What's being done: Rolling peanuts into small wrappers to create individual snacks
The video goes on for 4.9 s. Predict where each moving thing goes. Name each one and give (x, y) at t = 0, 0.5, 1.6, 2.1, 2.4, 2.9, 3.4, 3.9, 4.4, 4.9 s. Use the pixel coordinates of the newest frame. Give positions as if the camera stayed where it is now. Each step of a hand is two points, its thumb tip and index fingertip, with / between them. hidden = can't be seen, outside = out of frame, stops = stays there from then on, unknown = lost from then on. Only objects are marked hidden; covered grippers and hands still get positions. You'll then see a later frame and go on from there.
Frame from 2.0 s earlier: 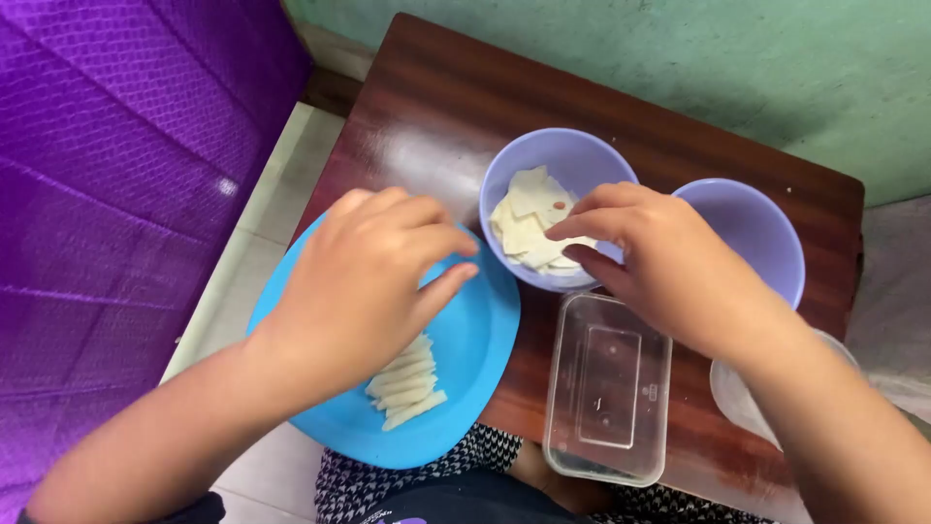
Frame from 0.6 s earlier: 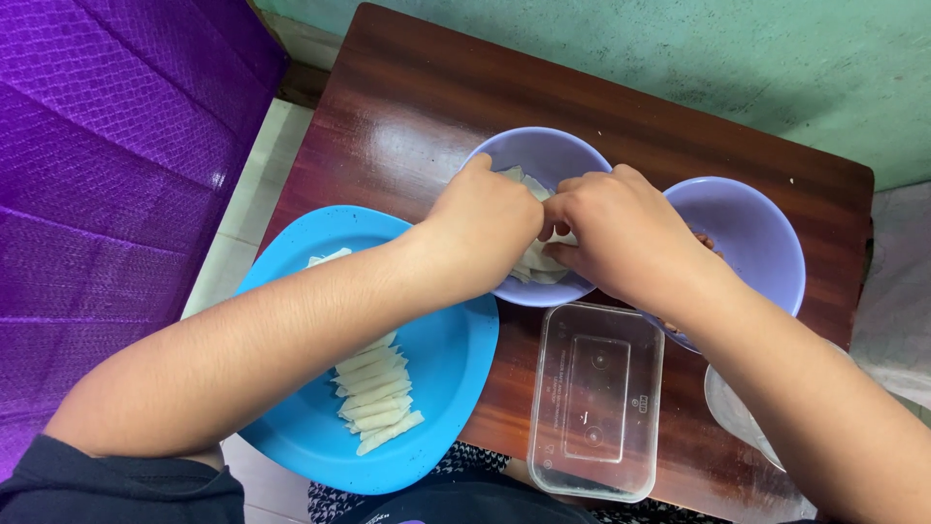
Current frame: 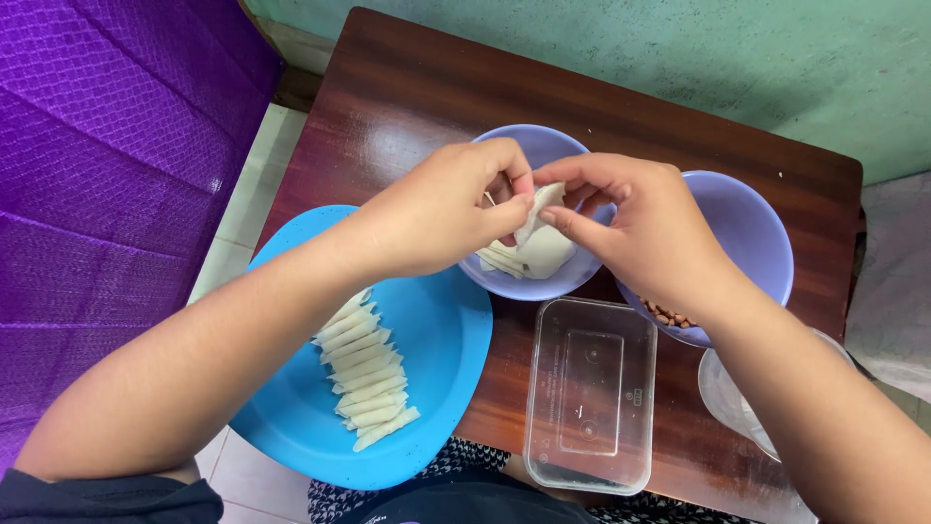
thin white square wrapper: (541, 208) (544, 220) (588, 210) (587, 253) (613, 384) (613, 379) (603, 368) (594, 382) (607, 393) (607, 393)
thin white square wrapper: (535, 214) (539, 214) (511, 193) (492, 196) stops
left hand: (522, 202)/(522, 208) (547, 218)/(551, 193) (480, 202)/(504, 182) (599, 287)/(598, 179) (617, 399)/(633, 360) (583, 441)/(598, 411) (578, 419)/(575, 355) (575, 416)/(594, 383) (649, 393)/(659, 359) (628, 252)/(631, 263)
right hand: (547, 220)/(537, 183) (542, 239)/(537, 201) (601, 213)/(591, 182) (609, 261)/(592, 213) (621, 421)/(621, 335) (597, 445)/(609, 406) (595, 413)/(595, 389) (597, 430)/(592, 410) (735, 416)/(736, 386) (685, 282)/(666, 258)

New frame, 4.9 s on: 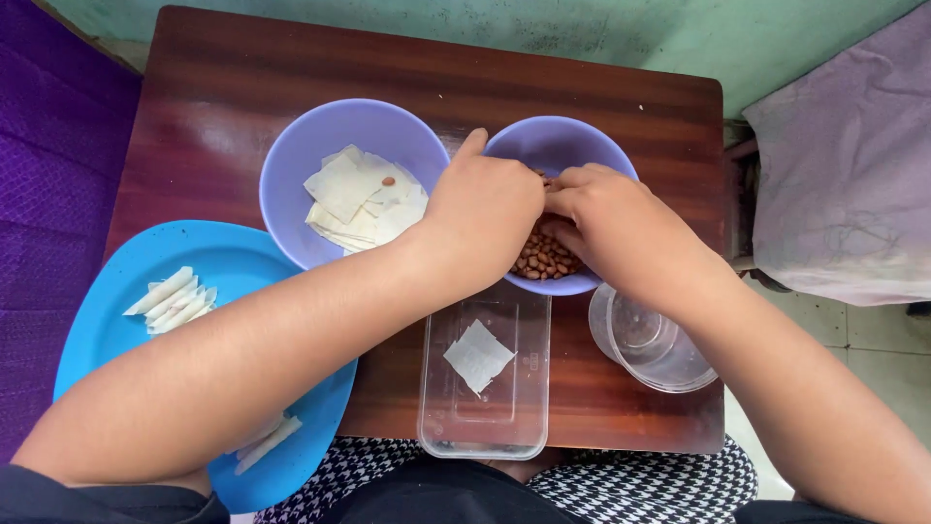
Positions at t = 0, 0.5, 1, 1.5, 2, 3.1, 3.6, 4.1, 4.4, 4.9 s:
left hand: (505, 213)/(507, 223) (526, 210)/(518, 211) (491, 429)/(483, 425) (462, 358)/(467, 337) (464, 365)/(469, 344) (472, 382)/(471, 365) (474, 376)/(472, 374) stops
right hand: (557, 232)/(536, 212) (555, 229)/(560, 214) (512, 424)/(503, 401) (482, 375)/(472, 366) (477, 373)/(469, 359) (478, 376)/(476, 370) stops

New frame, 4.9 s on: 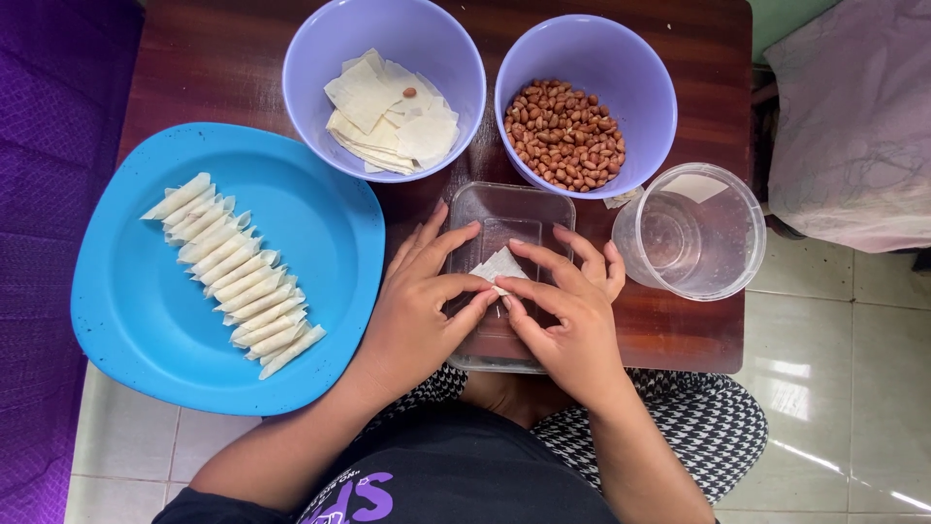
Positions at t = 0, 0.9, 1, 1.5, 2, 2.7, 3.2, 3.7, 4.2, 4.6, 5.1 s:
left hand: (494, 294)/(490, 291) (498, 301)/(495, 270) (495, 302)/(494, 269) (495, 302)/(497, 305) (496, 297)/(495, 290) (495, 305)/(504, 275) (493, 302)/(497, 287) (494, 302)/(491, 289) (495, 302)/(490, 285) stops

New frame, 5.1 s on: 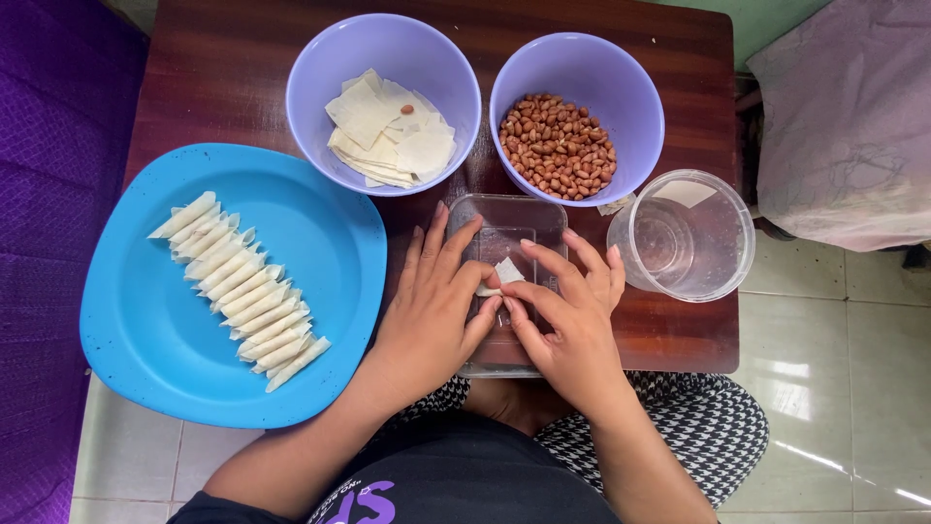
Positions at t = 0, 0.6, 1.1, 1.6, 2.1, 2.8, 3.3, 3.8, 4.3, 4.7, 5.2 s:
right hand: (507, 300)/(505, 294) (509, 294)/(506, 283) (509, 292)/(504, 283) (513, 286)/(509, 277) (515, 289)/(507, 271) (678, 244)/(645, 228) (566, 291)/(538, 271) (541, 281)/(514, 270) (540, 288)/(502, 266) (542, 286)/(514, 264) (511, 285)/(514, 277)

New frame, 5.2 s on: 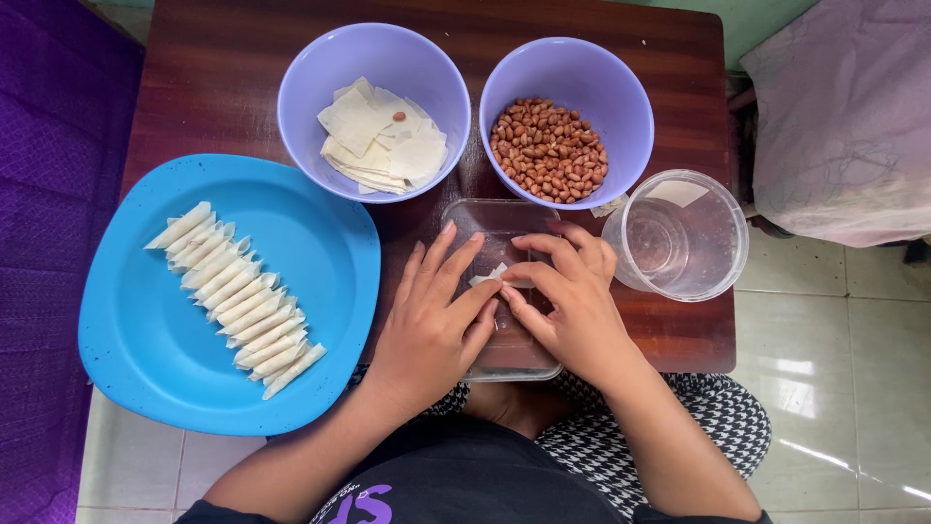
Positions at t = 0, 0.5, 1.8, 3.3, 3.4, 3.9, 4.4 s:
thin white square wrapper: (492, 278) (504, 291) (499, 283) (491, 298) (493, 306) (414, 344) (311, 393)
left hand: (493, 303)/(497, 287) (490, 301)/(488, 292) (495, 289)/(490, 277) (512, 308)/(507, 299) (514, 317)/(507, 306) (467, 396)/(470, 357) (306, 405)/(302, 374)
right hand: (506, 289)/(508, 280) (504, 300)/(503, 287) (508, 288)/(504, 277) (509, 305)/(509, 297) (510, 312)/(509, 308) (477, 379)/(475, 372) (339, 396)/(316, 381)

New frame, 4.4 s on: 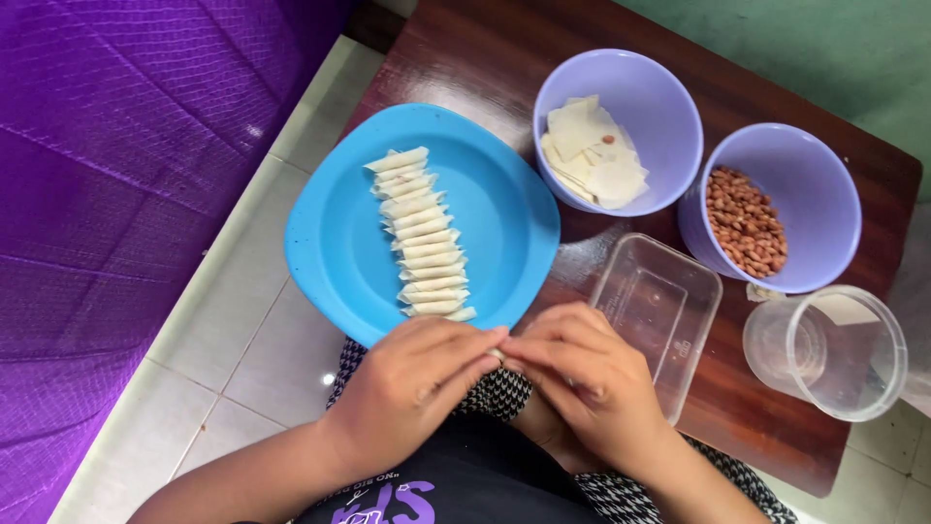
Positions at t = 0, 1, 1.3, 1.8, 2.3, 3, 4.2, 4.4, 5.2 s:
thin white square wrapper: (498, 354) (397, 197) (402, 199) (404, 201) (408, 188) hidden hidden hidden hidden
left hand: (493, 362)/(502, 334) (389, 195)/(389, 196) (389, 201)/(389, 199) (391, 199)/(390, 200) (393, 200)/(390, 191) (552, 147)/(559, 169) (557, 132)/(563, 147) (561, 131)/(567, 146) (553, 189)/(551, 154)
right hand: (515, 366)/(501, 345) (406, 191)/(404, 188) (411, 196)/(411, 196) (414, 200)/(413, 199) (418, 196)/(411, 187) (603, 195)/(593, 174) (613, 193)/(606, 175) (612, 194)/(605, 176) (617, 194)/(615, 185)

